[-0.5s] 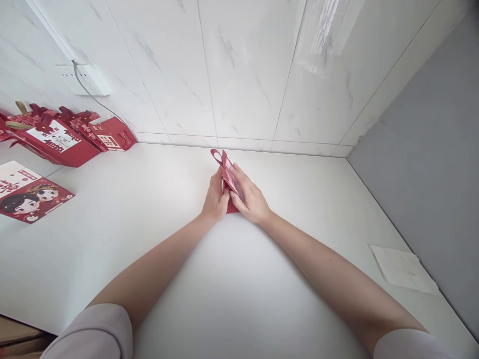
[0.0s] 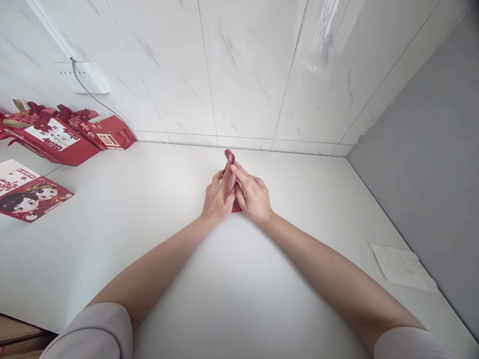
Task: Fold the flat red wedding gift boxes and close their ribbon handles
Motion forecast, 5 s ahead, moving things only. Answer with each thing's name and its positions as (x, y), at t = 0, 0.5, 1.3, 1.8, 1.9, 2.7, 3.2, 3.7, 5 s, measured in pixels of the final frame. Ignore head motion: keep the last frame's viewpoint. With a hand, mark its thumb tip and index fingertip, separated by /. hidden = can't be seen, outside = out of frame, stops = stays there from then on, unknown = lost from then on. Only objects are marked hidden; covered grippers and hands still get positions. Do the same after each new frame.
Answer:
red gift box with pink picture panel: (234, 183) (231, 184) (234, 177) (236, 178) (240, 179) (233, 165) stops
left hand: (233, 188)/(235, 165) (239, 194)/(224, 162) (218, 174)/(221, 177) (215, 173)/(225, 173) (217, 174)/(227, 178) (221, 174)/(222, 170) (223, 177)/(222, 173) (222, 176)/(223, 172) (235, 189)/(213, 161)
right hand: (238, 186)/(229, 167) (240, 186)/(236, 164) (262, 165)/(257, 174) (258, 164)/(247, 169) (261, 163)/(249, 166) (249, 172)/(246, 174) (247, 174)/(246, 177) (248, 172)/(245, 177) (240, 185)/(238, 173)

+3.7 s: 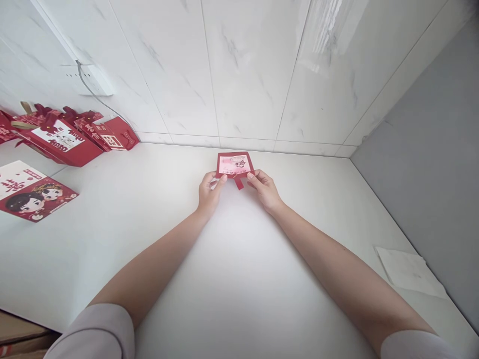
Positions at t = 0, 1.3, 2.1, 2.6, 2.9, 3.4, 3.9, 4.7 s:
red gift box with pink picture panel: (235, 166) (233, 166) (237, 171) (235, 181) (239, 179) stops
left hand: (225, 177)/(225, 173) (237, 190)/(216, 162) (238, 186)/(221, 163) (226, 179)/(235, 172) (231, 188)/(243, 173) (231, 184)/(240, 171) (231, 184)/(238, 168) (231, 184)/(236, 169)
right hand: (251, 173)/(248, 178) (242, 186)/(241, 174) (252, 174)/(244, 172) (242, 187)/(241, 163) (247, 183)/(242, 166) (248, 179)/(241, 166) stops

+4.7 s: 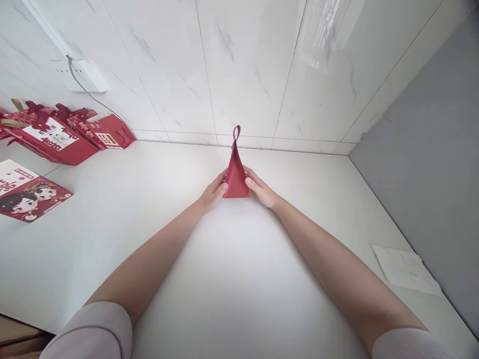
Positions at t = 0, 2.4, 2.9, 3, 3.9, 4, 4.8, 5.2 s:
red gift box with pink picture panel: (237, 175) (240, 170) (240, 170) (240, 170) (225, 170) (225, 164) (238, 175) (238, 175)
left hand: (226, 182)/(232, 166) (239, 196)/(233, 164) (235, 194)/(234, 165) (235, 194)/(234, 164) (234, 189)/(239, 185) (216, 181)/(239, 178) (240, 191)/(241, 168) (239, 191)/(241, 171)

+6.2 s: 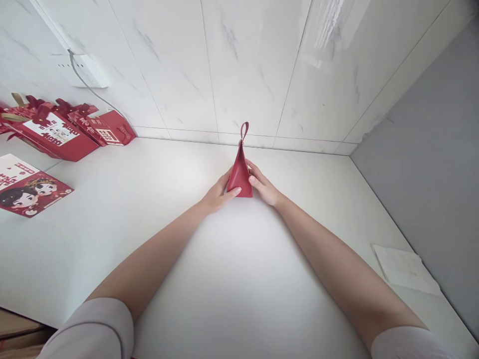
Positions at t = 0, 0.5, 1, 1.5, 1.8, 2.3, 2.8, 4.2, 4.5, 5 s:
red gift box with pink picture panel: (240, 174) (240, 174) (249, 164) (241, 184) (241, 183) (235, 173) (240, 172) (240, 175) stops
left hand: (241, 190)/(245, 170) (241, 190)/(245, 170) (240, 193)/(234, 166) (224, 178)/(241, 179) (227, 178)/(233, 176) (212, 169)/(218, 176) (230, 181)/(232, 176) (229, 198)/(232, 179) (232, 198)/(234, 181) (229, 202)/(236, 185)
right hand: (249, 175)/(244, 158) (249, 175)/(244, 158) (259, 159)/(243, 151) (251, 171)/(238, 164) (257, 166)/(262, 157) (249, 172)/(255, 167) (257, 167)/(253, 178) (257, 188)/(253, 184) (256, 195)/(248, 182) (256, 204)/(244, 185)

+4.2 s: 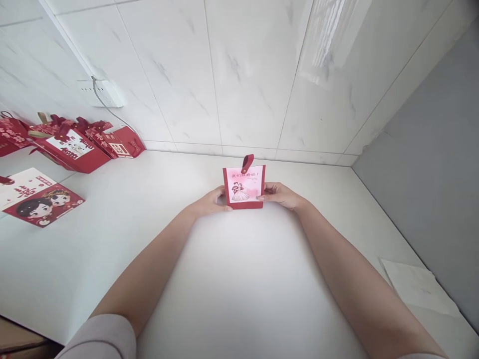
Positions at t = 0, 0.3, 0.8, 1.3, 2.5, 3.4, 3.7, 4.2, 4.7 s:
red gift box with pink picture panel: (244, 186) (246, 187) (245, 189) (245, 188) (246, 176) (242, 176) (239, 189) stops
left hand: (233, 209)/(236, 190) (236, 209)/(238, 191) (233, 212)/(240, 195) (233, 212)/(240, 195) (233, 195)/(236, 188) (224, 180)/(229, 182) (232, 189)/(226, 169) (238, 197)/(237, 179) (237, 195)/(238, 182)
right hand: (260, 199)/(257, 195) (260, 206)/(251, 193) (260, 214)/(248, 196) (259, 213)/(248, 195) (255, 197)/(255, 189) (257, 189)/(257, 189) (254, 190)/(258, 172) (246, 198)/(240, 184) (248, 194)/(238, 184)

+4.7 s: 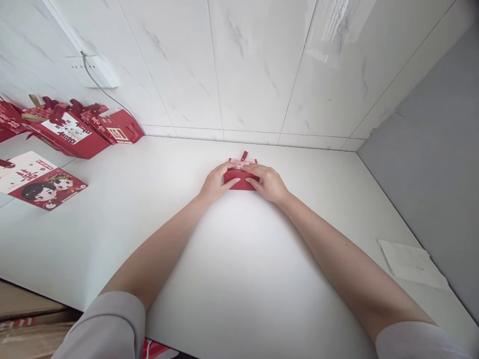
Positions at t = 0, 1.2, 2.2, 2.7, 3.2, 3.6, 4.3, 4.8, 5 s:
red gift box with pink picture panel: (241, 177) (241, 170) (237, 168) (239, 176) (251, 180) stops
left hand: (238, 179)/(239, 167) (243, 181)/(232, 154) (219, 164)/(227, 169) (243, 191)/(242, 171) (245, 197)/(247, 179) stops
right hand: (249, 178)/(239, 168) (247, 177)/(247, 157) (230, 201)/(215, 199) (246, 171)/(229, 162) (285, 158)/(268, 156) (288, 160)/(271, 158) (285, 160)/(278, 164) (279, 162)/(276, 166) (280, 162)/(277, 167)

